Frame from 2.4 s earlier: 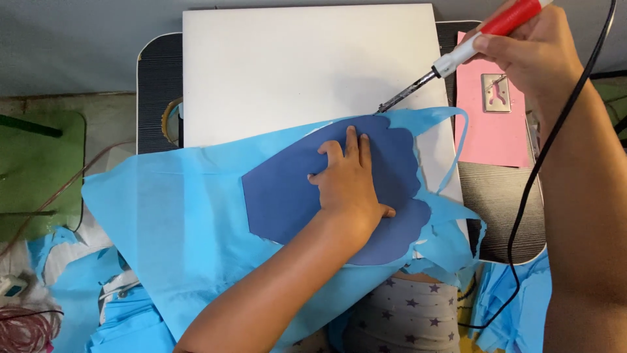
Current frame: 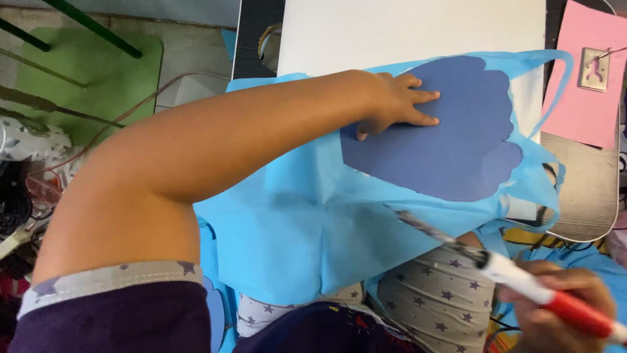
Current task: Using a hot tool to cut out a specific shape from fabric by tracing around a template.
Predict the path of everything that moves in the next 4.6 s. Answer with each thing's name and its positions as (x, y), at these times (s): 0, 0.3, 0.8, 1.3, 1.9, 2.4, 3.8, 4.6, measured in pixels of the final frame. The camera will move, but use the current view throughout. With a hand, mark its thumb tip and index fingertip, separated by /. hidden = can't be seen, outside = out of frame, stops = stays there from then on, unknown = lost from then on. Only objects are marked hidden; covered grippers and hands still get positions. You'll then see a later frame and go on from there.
red and white soldering iron: (524, 283) (389, 272) (343, 210) (339, 204) (333, 213) (334, 221) (334, 221) (344, 243)
left hand: (358, 136)/(435, 124) (353, 127)/(409, 118) (354, 114)/(413, 122) (354, 115)/(411, 121) (360, 119)/(407, 125) (360, 121)/(408, 123) (351, 135)/(397, 123) (349, 141)/(401, 122)
right hand: (536, 311)/(546, 285) (380, 295)/(395, 268) (333, 220)/(348, 220) (330, 212)/(345, 214) (324, 221)/(339, 225) (326, 229)/(338, 234) (325, 228)/(339, 231) (336, 251)/(350, 252)

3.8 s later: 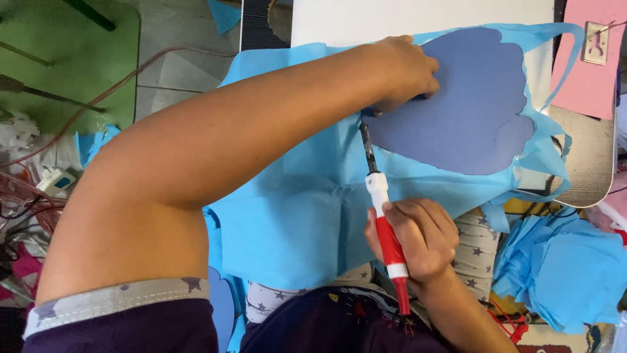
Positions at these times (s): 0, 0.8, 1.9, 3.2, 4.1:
red and white soldering iron: (380, 201) (391, 223) (454, 209) outside outside
left hand: (373, 113)/(419, 100) (371, 119)/(423, 98) (368, 127)/(426, 94) (441, 138)/(425, 84) (442, 142)/(425, 84)
right hand: (371, 209)/(387, 212) (383, 231)/(398, 232) (447, 222)/(462, 212) outside outside

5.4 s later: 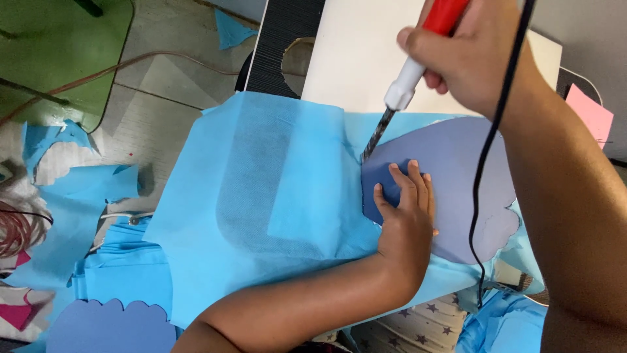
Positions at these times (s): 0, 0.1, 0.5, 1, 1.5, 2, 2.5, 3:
red and white soldering iron: (410, 75) (404, 84) (410, 72) (412, 58) (413, 59) (404, 68) (408, 75) (406, 61)
left hand: (433, 229)/(428, 172) (433, 228)/(427, 173) (434, 229)/(428, 172) (434, 230)/(429, 173) (433, 226)/(429, 173) (432, 226)/(430, 172) (410, 205)/(425, 174) (432, 229)/(428, 172)
right hand: (403, 35)/(420, 45) (394, 51)/(410, 49) (404, 39)/(416, 41) (405, 19)/(421, 37) (410, 18)/(422, 42) (393, 33)/(407, 41) (406, 59)/(402, 55) (398, 33)/(408, 41)

